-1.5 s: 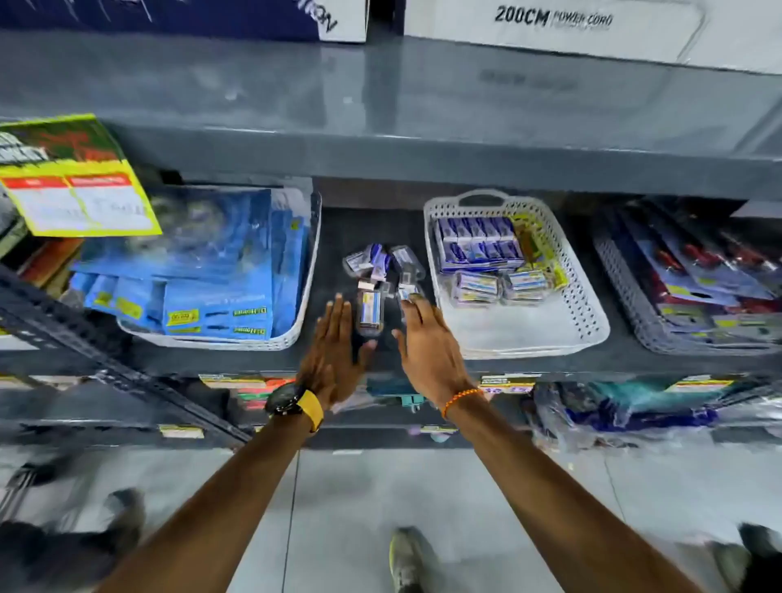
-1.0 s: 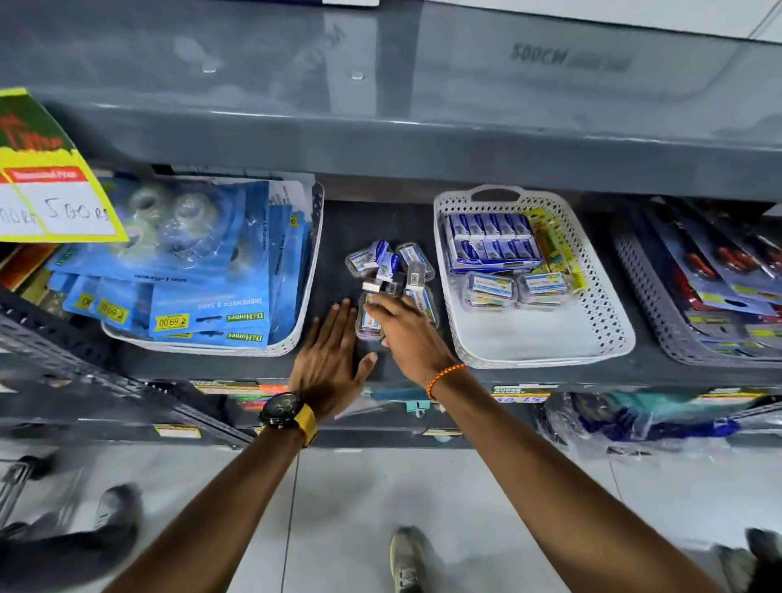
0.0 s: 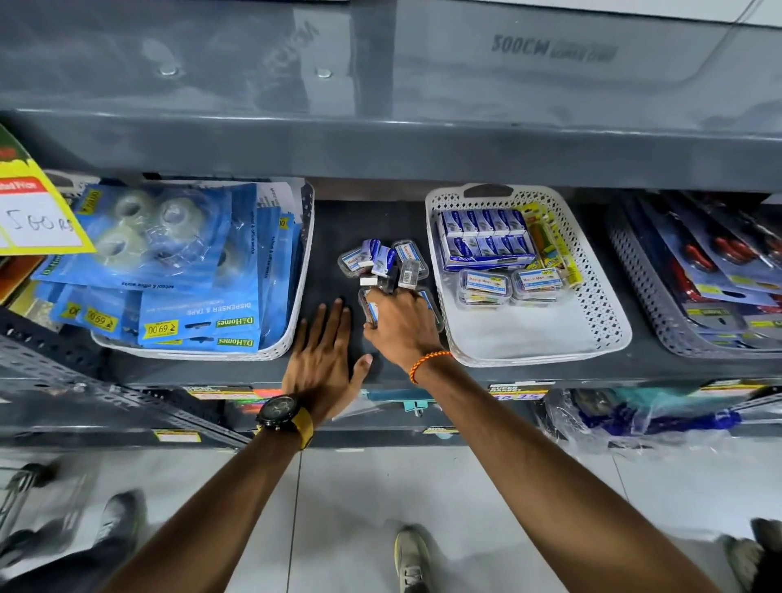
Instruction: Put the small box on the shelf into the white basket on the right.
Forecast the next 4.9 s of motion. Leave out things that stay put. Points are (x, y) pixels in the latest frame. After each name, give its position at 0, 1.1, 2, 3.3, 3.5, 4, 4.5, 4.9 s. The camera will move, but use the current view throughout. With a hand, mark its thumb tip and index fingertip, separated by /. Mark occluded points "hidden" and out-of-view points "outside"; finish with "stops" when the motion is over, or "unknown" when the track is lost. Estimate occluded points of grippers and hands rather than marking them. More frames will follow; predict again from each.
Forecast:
clear plastic box with blue label: (370, 307) (496, 315) (488, 329) (491, 339) stops
clear plastic box with blue label: (429, 306) (429, 306) (429, 306) (401, 302) (392, 293) (543, 305) (499, 322) (495, 328)
right hand: (365, 326)/(372, 302) (509, 344)/(498, 296) (510, 345)/(484, 317) (404, 320)/(424, 312) (385, 312)/(421, 286) (531, 328)/(534, 294) (494, 345)/(487, 306) (487, 349)/(483, 311)

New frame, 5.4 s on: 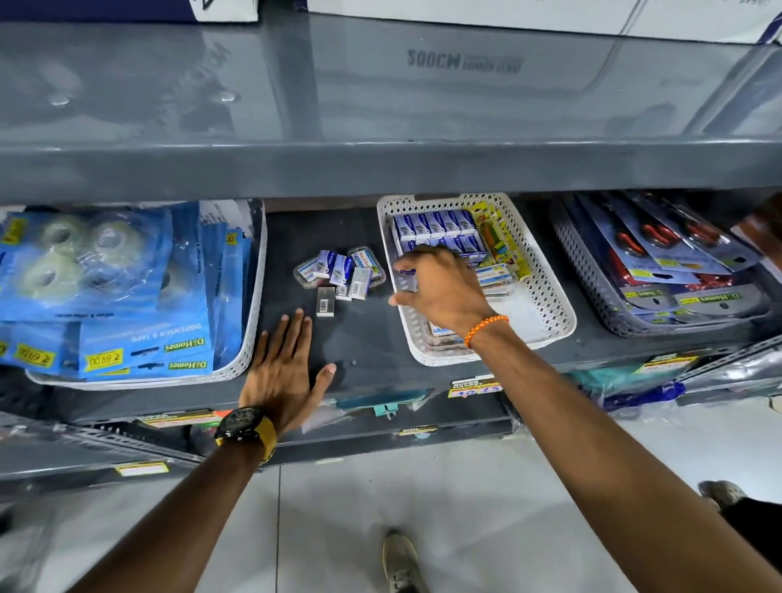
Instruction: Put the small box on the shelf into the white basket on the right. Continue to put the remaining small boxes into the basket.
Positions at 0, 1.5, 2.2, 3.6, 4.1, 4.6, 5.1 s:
clear plastic box with blue label: (367, 264) (346, 258) (503, 317) (507, 326) stops
small blue and white box: (325, 264) (325, 264) (325, 264) hidden hidden (363, 302) (364, 297)
right hand: (391, 300)/(397, 266) (347, 272)/(347, 239) (513, 338)/(498, 304) (326, 280)/(314, 263) (338, 266)/(305, 241) (339, 290)/(338, 251) (337, 265)/(313, 248)

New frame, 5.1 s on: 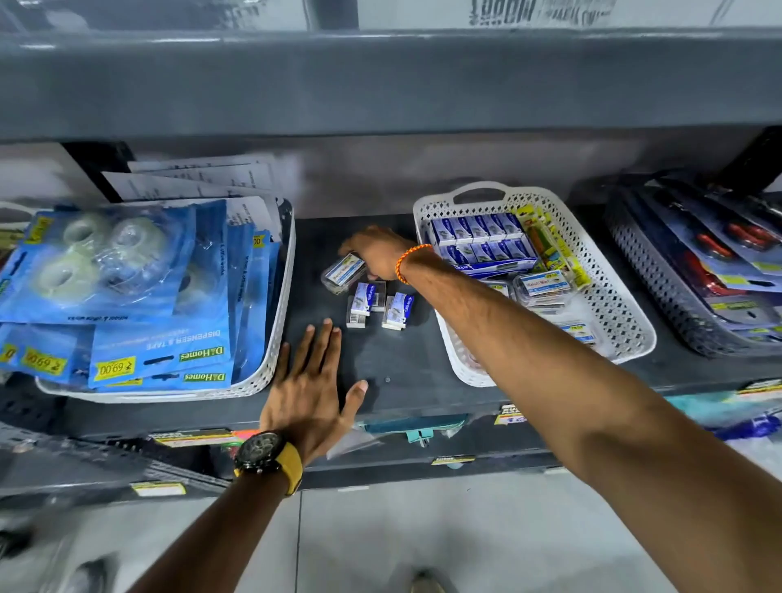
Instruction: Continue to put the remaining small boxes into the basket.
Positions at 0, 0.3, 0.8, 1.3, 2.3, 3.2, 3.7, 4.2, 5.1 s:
clear plastic box with blue label: (343, 271) (347, 265) (493, 273) (581, 322) hidden (574, 327) stops
small blue and white box: (400, 307) (400, 307) (400, 307) (400, 307) (400, 307) (394, 302) (467, 237) (453, 247) hidden
right hand: (370, 272)/(344, 254) (376, 272)/(351, 248) (507, 295)/(492, 251) (599, 344)/(575, 298) (507, 321)/(505, 269) (389, 317)/(397, 287) (465, 258)/(457, 219) (451, 270)/(449, 237) (358, 314)/(369, 290)

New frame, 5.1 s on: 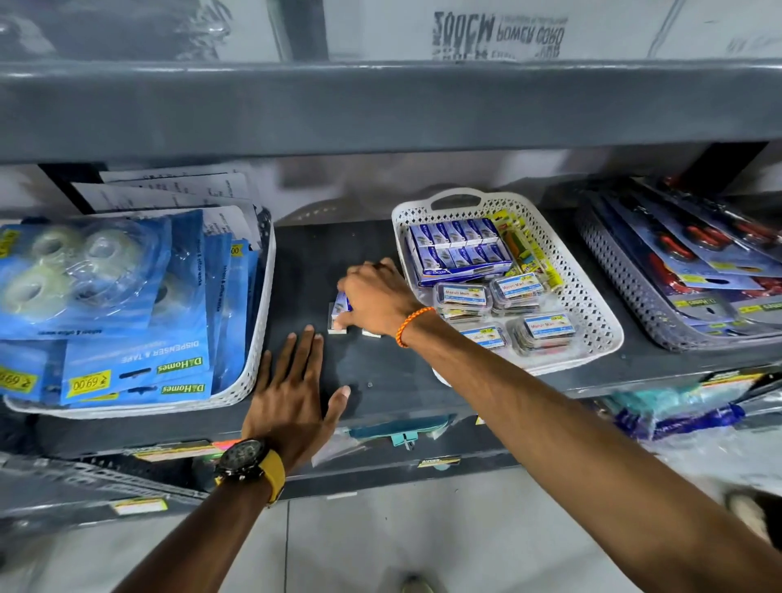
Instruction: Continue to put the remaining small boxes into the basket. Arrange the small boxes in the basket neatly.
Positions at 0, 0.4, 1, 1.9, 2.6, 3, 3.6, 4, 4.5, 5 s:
small blue and white box: (341, 306) (363, 269) (458, 241) hidden hidden hidden hidden hidden hidden hidden
small blue box with gray barcode side: (371, 331) (371, 331) (371, 331) (367, 325) (466, 241) (467, 248) (464, 253) stops
small blue box with gray barcode side: (355, 302) (355, 302) (355, 302) (355, 302) (355, 302) (355, 302) (355, 302) (350, 303) (343, 306) (402, 241)
right hand: (337, 322)/(348, 297) (362, 294)/(358, 252) (455, 274)/(451, 217) (368, 345)/(370, 291) (468, 251)/(465, 238) (470, 267)/(464, 241) (420, 265)/(414, 237) (360, 313)/(359, 289) (352, 314)/(347, 294) (397, 266)/(388, 225)

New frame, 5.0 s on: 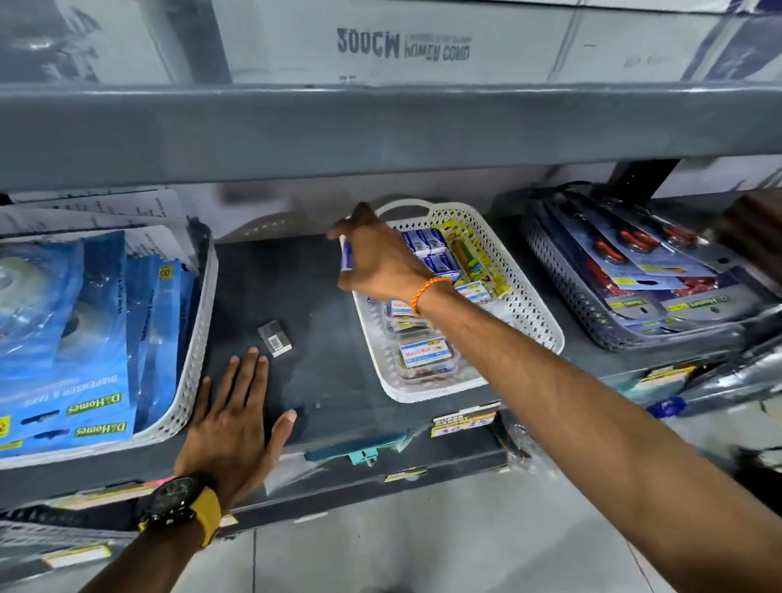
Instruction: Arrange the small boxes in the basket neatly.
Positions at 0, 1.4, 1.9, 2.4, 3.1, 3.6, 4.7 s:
small blue box with gray barcode side: (275, 337) (275, 337) (275, 344) (343, 264) (453, 246) (452, 246) hidden
right hand: (343, 281)/(332, 239) (331, 296)/(323, 270) (287, 345)/(256, 330) (349, 288)/(324, 236) (458, 276)/(445, 234) (461, 255)/(447, 239) (416, 266)/(412, 264)

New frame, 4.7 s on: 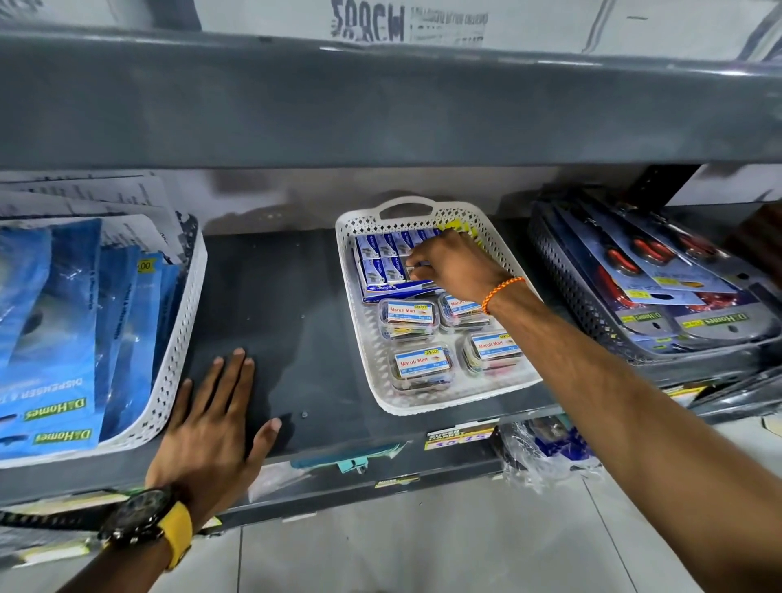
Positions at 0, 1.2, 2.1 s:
right hand: (415, 269)/(411, 265) (421, 233)/(403, 236) (418, 265)/(414, 266)

